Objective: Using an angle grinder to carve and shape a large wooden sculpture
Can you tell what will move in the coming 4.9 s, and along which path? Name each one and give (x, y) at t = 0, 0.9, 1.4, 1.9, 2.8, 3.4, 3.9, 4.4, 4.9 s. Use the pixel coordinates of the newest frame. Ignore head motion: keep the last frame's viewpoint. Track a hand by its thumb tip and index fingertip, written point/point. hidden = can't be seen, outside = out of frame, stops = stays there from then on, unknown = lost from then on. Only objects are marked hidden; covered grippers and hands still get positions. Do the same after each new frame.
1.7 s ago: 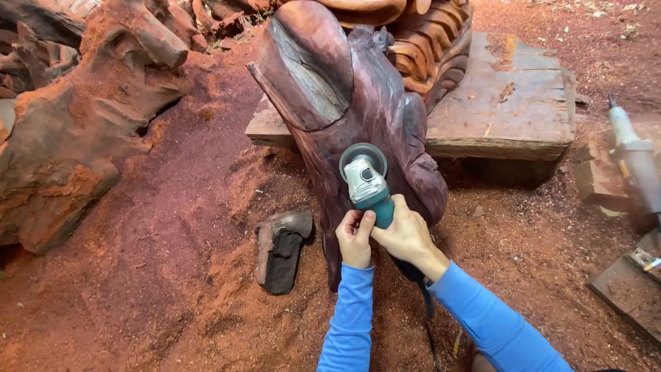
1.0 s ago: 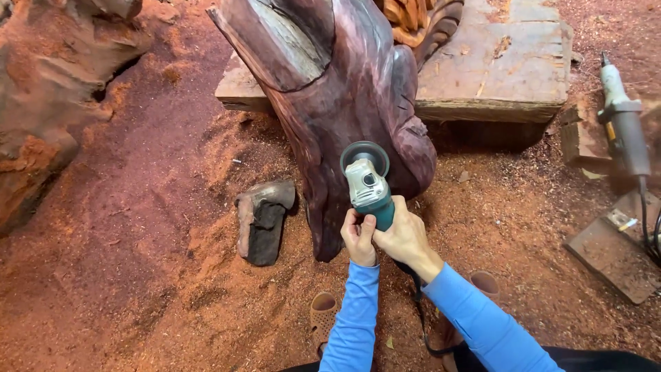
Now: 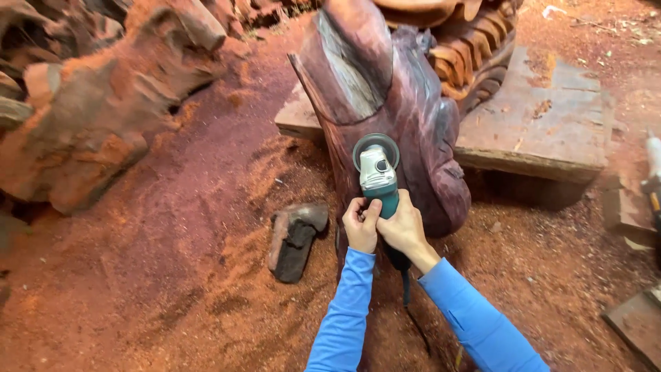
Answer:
teal and silver angle grinder: (380, 188) (381, 147) (383, 142) (380, 150) (379, 159) (379, 168) (383, 167) (377, 170) (378, 180)
left hand: (379, 201)/(375, 206) (381, 162)/(376, 162) (378, 154)/(372, 158) (376, 161)/(368, 166) (380, 172)/(375, 174) (379, 181)/(373, 184) (383, 181)/(376, 182) (377, 183)/(373, 188) (381, 194)/(376, 197)
right hand: (370, 214)/(389, 201) (367, 172)/(388, 161) (368, 164)/(388, 157) (368, 171)/(385, 164) (369, 185)/(389, 172) (370, 193)/(388, 181) (371, 193)/(390, 178) (369, 197)/(388, 185) (370, 206)/(389, 194)

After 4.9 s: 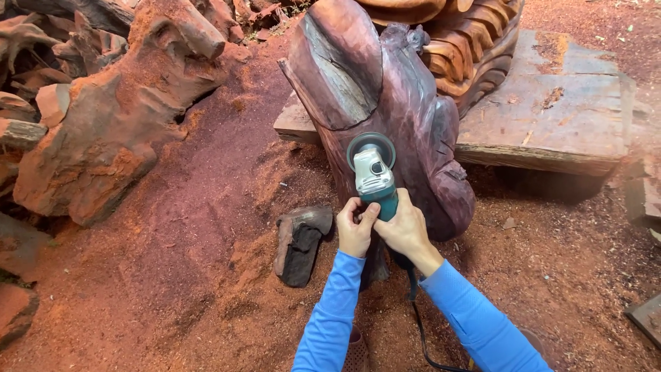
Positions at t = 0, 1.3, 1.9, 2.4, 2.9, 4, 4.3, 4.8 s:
teal and silver angle grinder: (376, 187) (385, 210) (381, 206) (331, 213) (319, 220) (385, 233) (392, 240) (393, 247)
left hand: (379, 202)/(374, 205) (386, 224)/(383, 230) (383, 219)/(383, 225) (330, 230)/(342, 220) (307, 260)/(331, 227) (390, 246)/(386, 249) (396, 253)/(390, 255) (397, 264)/(387, 261)
right hand: (368, 215)/(388, 201) (378, 239)/(398, 223) (381, 235)/(399, 217) (367, 256)/(358, 206) (367, 262)/(367, 212) (385, 271)/(401, 237) (388, 274)/(405, 244) (384, 278)/(403, 253)

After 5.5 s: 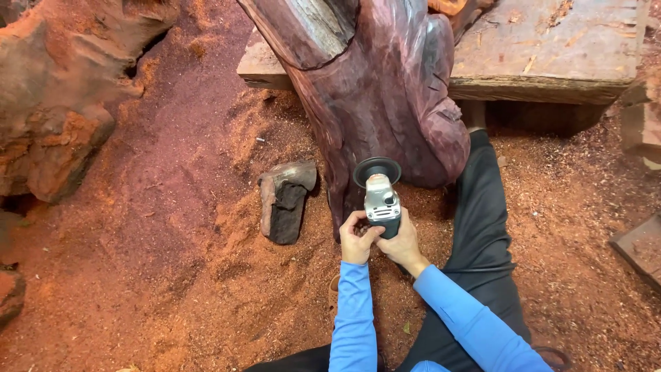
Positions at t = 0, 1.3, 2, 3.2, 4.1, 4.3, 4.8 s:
teal and silver angle grinder: (382, 208) (385, 211) (384, 213) (429, 191) (493, 190) (479, 180) (599, 191)
left hand: (388, 228)/(376, 217) (390, 235)/(376, 220) (393, 236)/(375, 219) (427, 216)/(413, 200) (506, 228)/(492, 203) (493, 218)/(479, 197) (288, 109)/(270, 106)
right hand: (369, 234)/(388, 209) (373, 238)/(384, 215) (376, 242)/(379, 224) (405, 227)/(425, 202) (503, 232)/(513, 189) (490, 220)/(498, 178) (557, 219)/(562, 188)

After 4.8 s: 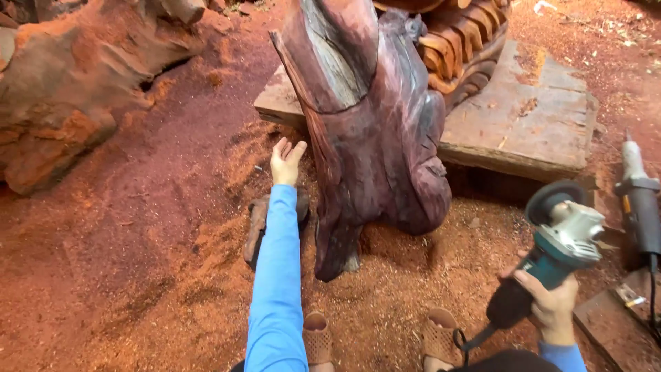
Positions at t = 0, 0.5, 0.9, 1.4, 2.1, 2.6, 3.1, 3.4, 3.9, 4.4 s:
teal and silver angle grinder: (554, 256) (571, 262) (565, 253) (446, 237) (415, 230) (410, 227) (411, 221) (410, 221) (414, 215) (416, 212)
large dark purple-red wood piece: (364, 118) (368, 121) (372, 124) (378, 135) stops
left hand: (302, 145)/(285, 139) (319, 117)/(313, 105) (332, 119)/(311, 114) (344, 125)/(317, 121) (347, 128)/(321, 126) (351, 125)/(322, 107) (352, 128)/(325, 108) (352, 130)/(326, 108) (348, 131)/(325, 110) (303, 108)/(307, 104)
right hand: (520, 276)/(525, 250) (533, 285)/(548, 253) (526, 276)/(546, 241) (426, 263)/(450, 243) (398, 252)/(422, 236) (392, 250)/(416, 234) (392, 243)/(416, 228) (393, 244)/(415, 229) (395, 238)/(418, 223) (395, 231)/(419, 217)

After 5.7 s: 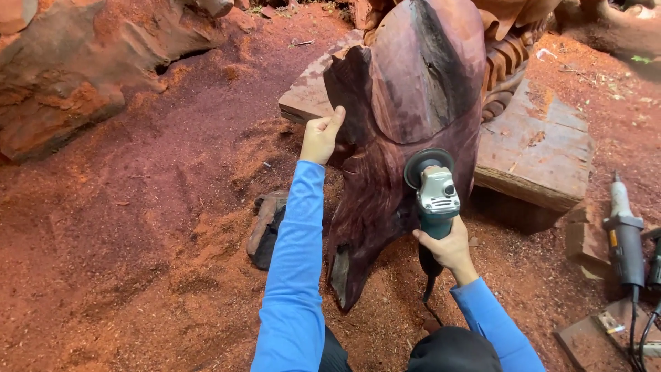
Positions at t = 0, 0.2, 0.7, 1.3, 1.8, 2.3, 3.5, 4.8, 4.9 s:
teal and silver angle grinder: (437, 208) (442, 206) (419, 210) (420, 220) (497, 208) (408, 216) (408, 229) (406, 251) (399, 251)
left hand: (341, 110)/(340, 136) (343, 108)/(348, 132) (340, 107)/(348, 130) (338, 104)/(343, 106) (347, 109)/(354, 114) (337, 105)/(343, 117) (347, 115)/(340, 101) (358, 118)/(355, 101) (359, 118)/(353, 97)
right hand: (410, 233)/(429, 216) (408, 233)/(425, 219) (396, 238)/(415, 219) (397, 248)/(416, 230) (479, 242)/(496, 197) (380, 241)/(408, 222) (379, 248)/(401, 239) (386, 271)/(404, 254) (384, 274)/(400, 253)

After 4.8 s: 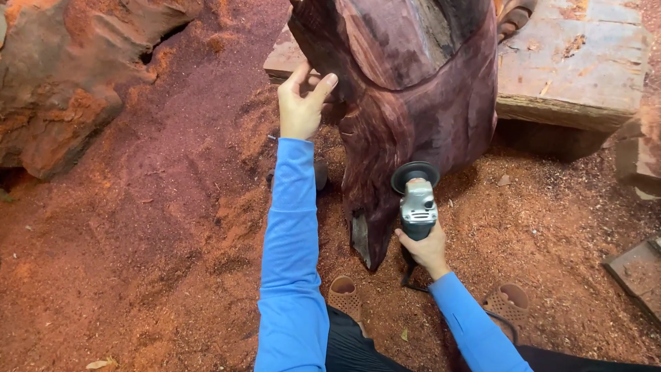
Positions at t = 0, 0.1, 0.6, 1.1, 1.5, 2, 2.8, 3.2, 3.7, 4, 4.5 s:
teal and silver angle grinder: (418, 210) (411, 211) (421, 213) (428, 216) (414, 218) (416, 202) (427, 210) (430, 196) (436, 200) (428, 201) (423, 196)
left hand: (331, 79)/(324, 60) (332, 79)/(322, 56) (328, 76)/(317, 52) (325, 74)/(314, 50) (326, 74)/(313, 50) (326, 76)/(315, 54) (326, 73)/(315, 53) (328, 76)/(312, 58) (329, 77)/(316, 67) stops
right hand: (399, 233)/(416, 213) (398, 236)/(412, 213) (406, 237)/(425, 210) (409, 239)/(426, 220) (403, 244)/(418, 216) (409, 234)/(418, 204) (409, 233)/(430, 217) (410, 219)/(435, 204) (410, 216)/(433, 207) (404, 219)/(427, 210) (401, 216)/(423, 206)

